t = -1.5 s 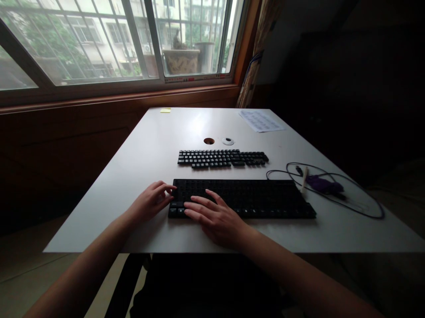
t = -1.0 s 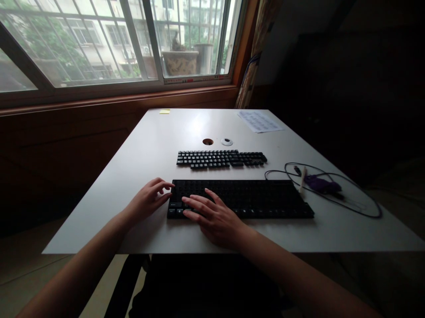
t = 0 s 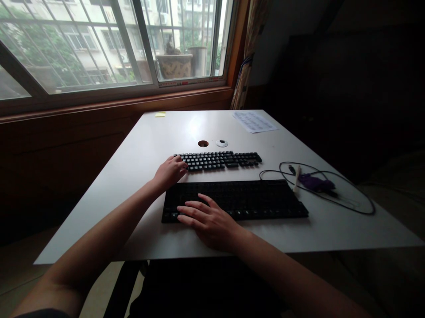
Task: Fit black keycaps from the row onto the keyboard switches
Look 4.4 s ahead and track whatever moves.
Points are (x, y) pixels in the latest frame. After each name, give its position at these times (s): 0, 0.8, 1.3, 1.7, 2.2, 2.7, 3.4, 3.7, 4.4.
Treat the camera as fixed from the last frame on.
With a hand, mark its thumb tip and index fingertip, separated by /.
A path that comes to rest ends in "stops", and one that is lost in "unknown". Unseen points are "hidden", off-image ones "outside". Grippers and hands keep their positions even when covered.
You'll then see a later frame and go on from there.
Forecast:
black keycap: (187, 168) (176, 173) (172, 190) (184, 204) (187, 206) (186, 206) (182, 204) (180, 208) (180, 208)
left hand: (186, 170)/(187, 170) (177, 176)/(175, 173) (172, 195)/(175, 191) (183, 209)/(186, 203) (185, 210)/(188, 206) (185, 209)/(188, 208) (178, 208)/(182, 203) (173, 216)/(175, 207) (175, 218)/(176, 206)
right hand: (194, 226)/(178, 219) (194, 226)/(180, 219) (207, 211)/(195, 203) (209, 208)/(199, 201) (209, 208)/(199, 202) (208, 210)/(199, 204) (195, 224)/(188, 207) stops

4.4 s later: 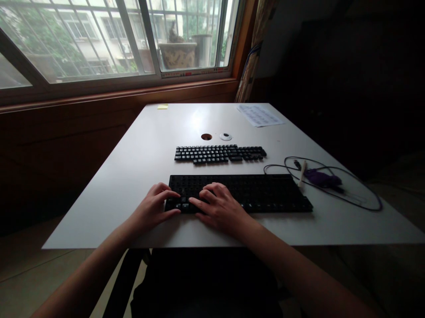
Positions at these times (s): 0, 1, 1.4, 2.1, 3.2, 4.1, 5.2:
left hand: (178, 209)/(179, 198) (178, 209)/(179, 198) (178, 209)/(179, 198) (178, 209)/(179, 199) (178, 209)/(179, 198) (178, 209)/(179, 198) (191, 165)/(192, 164)

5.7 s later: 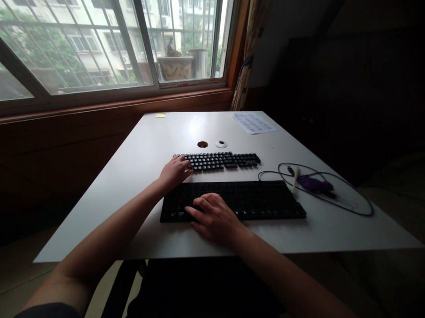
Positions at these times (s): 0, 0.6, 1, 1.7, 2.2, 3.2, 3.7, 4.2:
black keycap: (192, 169) (191, 168) (189, 169) (183, 183) (191, 205) stops
left hand: (191, 171)/(190, 168) (189, 171)/(190, 169) (188, 173)/(189, 170) (182, 184)/(184, 182) (189, 207)/(192, 204) (188, 208)/(192, 207) stops
right hand: (193, 223)/(187, 209) (193, 222)/(186, 209) (193, 222)/(188, 209) (205, 207)/(203, 205) (215, 200)/(212, 199) (212, 201)/(209, 202) stops

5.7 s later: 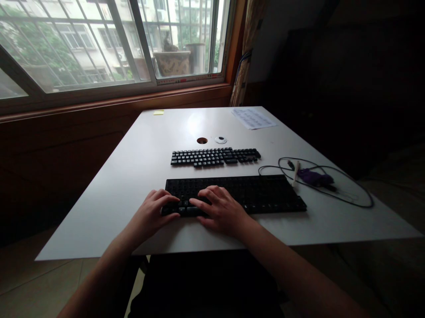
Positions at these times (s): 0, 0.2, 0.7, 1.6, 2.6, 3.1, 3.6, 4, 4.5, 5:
left hand: (178, 213)/(180, 202) (178, 212)/(179, 202) (176, 211)/(178, 200) (175, 211)/(177, 199) (180, 183)/(181, 181) (194, 166)/(196, 164) (194, 168)/(196, 165) (194, 168)/(196, 165) (193, 168)/(195, 167) (193, 168)/(195, 169)

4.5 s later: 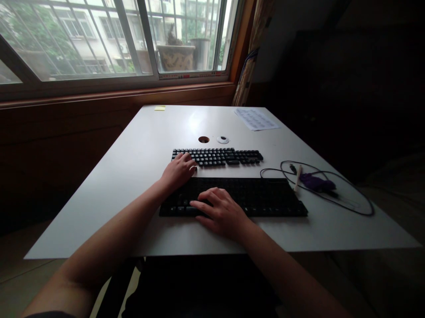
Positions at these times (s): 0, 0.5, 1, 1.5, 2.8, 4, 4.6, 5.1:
black keycap: (197, 163) (197, 163) (196, 165) (196, 165) (195, 165) (198, 199) (198, 199) (192, 197)
left hand: (194, 168)/(196, 166) (193, 168)/(195, 168) (193, 168)/(195, 169) (195, 169)/(196, 168) (195, 167)/(195, 166) (196, 200)/(197, 199) (199, 201)/(200, 204) (188, 201)/(192, 196)
right hand: (198, 217)/(192, 205) (198, 217)/(192, 204) (198, 217)/(193, 204) (198, 217)/(194, 205) (199, 214)/(197, 195) (218, 194)/(214, 195) (217, 195)/(212, 196) (209, 202)/(205, 200)

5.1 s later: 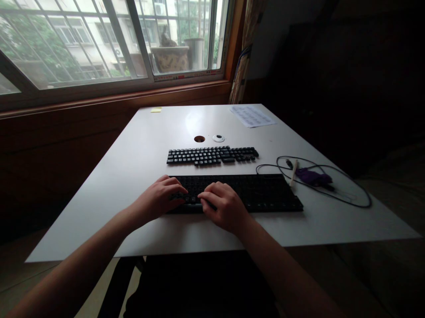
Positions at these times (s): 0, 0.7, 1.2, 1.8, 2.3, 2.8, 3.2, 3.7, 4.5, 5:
left hand: (183, 200)/(187, 195) (178, 210)/(183, 200) (177, 210)/(182, 200) stops
right hand: (203, 200)/(199, 199) (197, 213)/(193, 199) stops

